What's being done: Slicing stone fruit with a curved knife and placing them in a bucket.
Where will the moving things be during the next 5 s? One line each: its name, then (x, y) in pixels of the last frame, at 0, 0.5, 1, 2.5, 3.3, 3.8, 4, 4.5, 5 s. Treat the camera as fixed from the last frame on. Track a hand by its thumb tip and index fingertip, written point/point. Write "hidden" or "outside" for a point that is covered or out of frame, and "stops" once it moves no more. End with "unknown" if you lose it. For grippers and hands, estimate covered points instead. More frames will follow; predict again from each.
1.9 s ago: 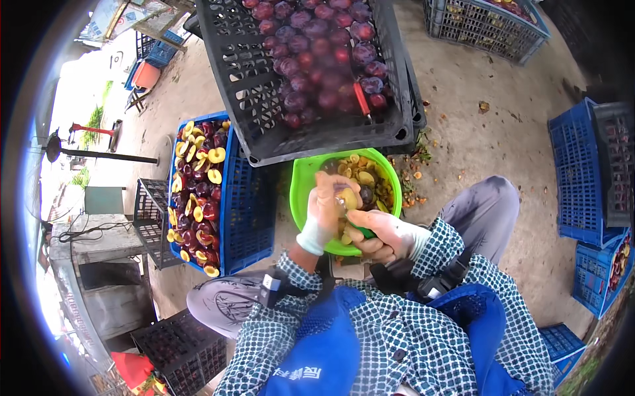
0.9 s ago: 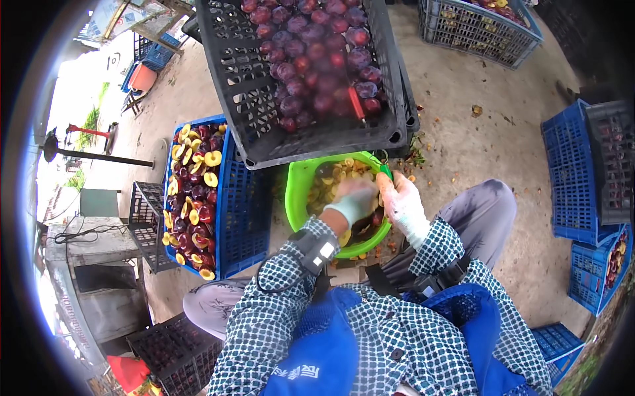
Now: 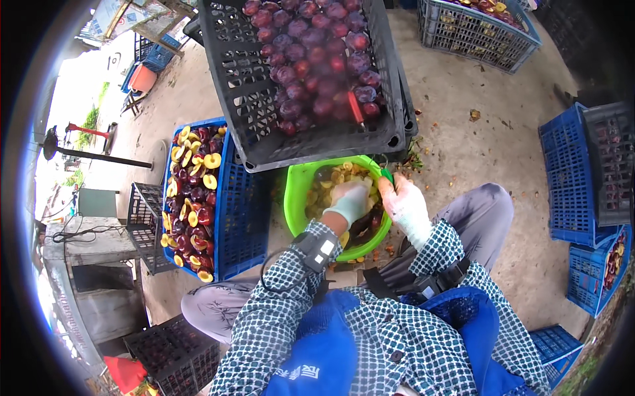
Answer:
green-handled pitting tool: (386, 174) (358, 199) (353, 208) (368, 193) (353, 209) (346, 224) (358, 195) (368, 179) (361, 195)
yellow-fleshed plum half: (359, 195) (340, 193) (341, 200) hidden hidden hidden hidden hidden hidden
yellow-fleshed plum half: hidden hidden hidden hidden (341, 197) (338, 194) (322, 192) (318, 214) (319, 210)
left hand: (370, 201)/(363, 189) (320, 175)/(347, 182) (325, 178)/(348, 187) (336, 184)/(349, 177) (320, 183)/(348, 186) (308, 178)/(348, 176) (296, 180)/(326, 178) (323, 197)/(321, 189) (317, 186)/(331, 182)
right hand: (381, 182)/(390, 187) (354, 207)/(365, 207) (348, 215)/(354, 223) (365, 200)/(371, 204) (347, 216)/(349, 225) (351, 211)/(355, 237) (359, 197)/(358, 221) (367, 186)/(363, 197) (358, 202)/(369, 207)

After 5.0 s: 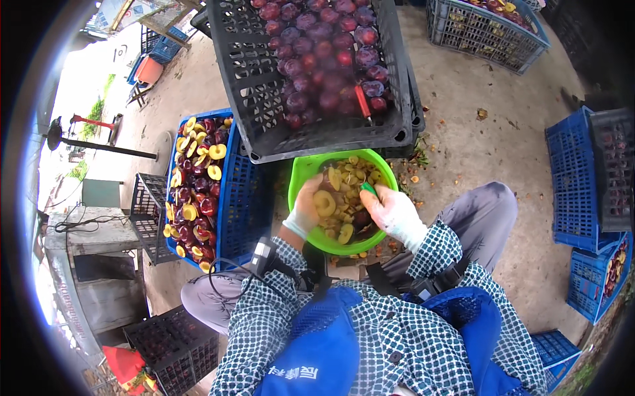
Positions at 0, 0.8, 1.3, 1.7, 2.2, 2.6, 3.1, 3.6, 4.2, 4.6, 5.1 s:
green-handled pitting tool: (367, 188) (357, 198) (354, 204) (353, 210) (354, 222) (375, 182) (389, 172) (368, 197) (354, 209) (350, 212) (354, 221)
yellow-fleshed plum half: (323, 203) (337, 214) (342, 224) (333, 229) hidden hidden hidden hidden hidden hidden hidden
yellow-fleshed plum half: hidden (338, 188) (343, 194) (343, 201) (340, 194) hidden hidden hidden hidden hidden hidden
yellow-fleshed plum half: (345, 234) (345, 234) (345, 234) (345, 234) (345, 234) (345, 234) (345, 234) (338, 203) (340, 196) (343, 197) (338, 192)
left hand: (322, 178)/(336, 174) (320, 177)/(342, 175) (324, 181)/(348, 182) (326, 178)/(351, 193) (318, 174)/(348, 178) (192, 172)/(193, 177) (329, 221)/(329, 201) (344, 200)/(347, 194) (315, 184)/(341, 177) (321, 182)/(349, 185) (311, 180)/(341, 179)
right hand: (364, 195)/(375, 201) (352, 206)/(359, 204) (350, 211)/(353, 215) (352, 216)/(355, 236) (356, 209)/(358, 238) (375, 180)/(370, 205) (391, 168)/(380, 191) (363, 203)/(371, 211) (349, 215)/(351, 213) (348, 219)/(349, 238) (351, 207)/(354, 232)

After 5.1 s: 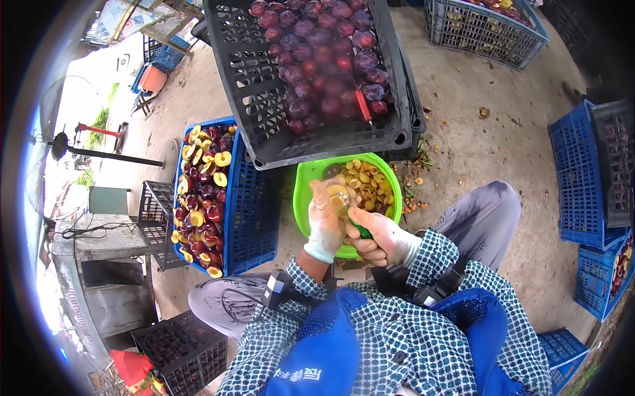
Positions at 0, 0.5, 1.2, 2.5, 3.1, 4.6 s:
green-handled pitting tool: (355, 224) (348, 229) (354, 219) (381, 179) (363, 201) (361, 196)
left hand: (312, 185)/(342, 183) (300, 187)/(345, 188) (336, 169)/(322, 169) (368, 186)/(369, 177) (325, 175)/(350, 178) (150, 223)/(159, 228)
right hand: (352, 210)/(356, 234) (343, 220)/(350, 247) (349, 226)/(360, 229) (379, 187)/(384, 191) (358, 208)/(367, 205) (367, 189)/(363, 211)

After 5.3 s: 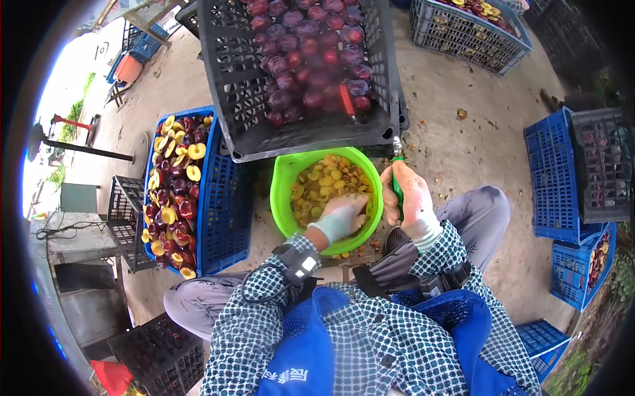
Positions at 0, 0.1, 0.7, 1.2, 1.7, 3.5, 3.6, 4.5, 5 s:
green-handled pitting tool: (398, 163) (383, 172) (345, 210) (344, 225) (358, 175) (341, 203) (341, 204) (359, 189) (395, 168)
yellow-fleshed plum half: hidden (358, 197) (334, 197) (335, 197) hidden hidden hidden hidden hidden
yellow-fleshed plum half: hidden hidden hidden hidden (349, 217) (332, 192) (332, 192) hidden hidden
left hand: (367, 214)/(366, 196) (356, 198)/(359, 187) (310, 174)/(339, 179) (304, 167)/(338, 182) (323, 176)/(324, 184) (316, 182)/(335, 182) (317, 182)/(336, 183) (201, 142)/(196, 146) (292, 194)/(289, 180)
right hand: (397, 167)/(384, 183) (385, 179)/(379, 190) (343, 217)/(353, 223) (346, 212)/(352, 237) (361, 184)/(359, 197) (340, 212)/(342, 211) (340, 212)/(341, 213) (357, 195)/(356, 210) (392, 169)/(378, 188)

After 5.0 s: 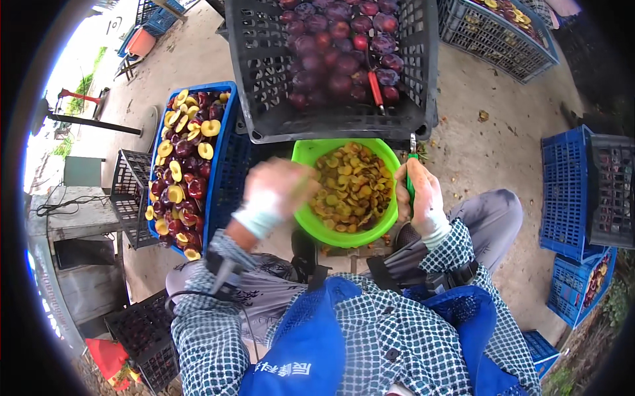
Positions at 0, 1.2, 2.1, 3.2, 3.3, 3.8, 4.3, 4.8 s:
green-handled pitting tool: (412, 160) (361, 190) (357, 200) stops
red-handled curved knife: (373, 79) (373, 79) (373, 79) hidden hidden (390, 85) (354, 162) (359, 173)
dark purple plum: hidden hidden hidden hidden hidden (319, 62) (322, 160) (332, 171)
left hand: (305, 182)/(303, 167) (322, 163)/(347, 162) (314, 153)/(350, 158) (302, 49)/(297, 29) (333, 62)/(328, 43) (302, 61)/(320, 49) (299, 158)/(329, 138) (323, 173)/(339, 151)
right hand: (414, 162)/(398, 181) (359, 203)/(368, 204) (361, 194)/(359, 218) (355, 85)/(368, 81) (355, 82)/(369, 76) (384, 88)/(378, 88) (341, 183)/(354, 174) (346, 190)/(356, 190)

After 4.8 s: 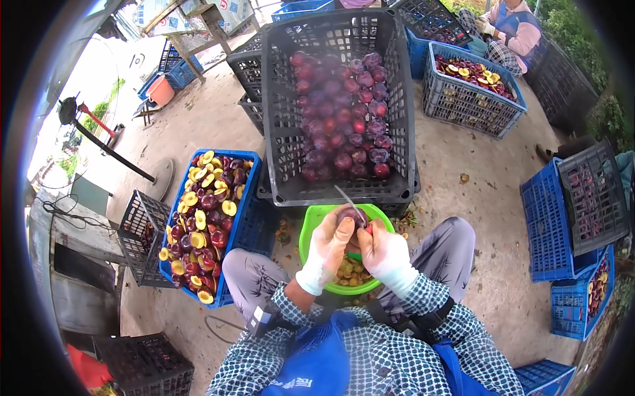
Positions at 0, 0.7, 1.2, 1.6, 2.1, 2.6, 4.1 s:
red-handled curved knife: (366, 225) (364, 235) (366, 237) (362, 235) (371, 225) (384, 206) (375, 209)
dark purple plum: (350, 220) (345, 215) (353, 219) (350, 221) (360, 236) (361, 229) hidden
left hand: (346, 219)/(354, 208) (340, 224)/(344, 206) (350, 222)/(355, 207) (355, 231)/(348, 212) (346, 229)/(363, 230) (334, 216)/(359, 234) (333, 190)/(361, 194)
right hand: (358, 233)/(365, 235) (358, 244)/(366, 241) (358, 244)/(367, 239) (356, 246)/(362, 244) (349, 250)/(364, 224) (392, 210)/(372, 216) (368, 211)/(371, 214)

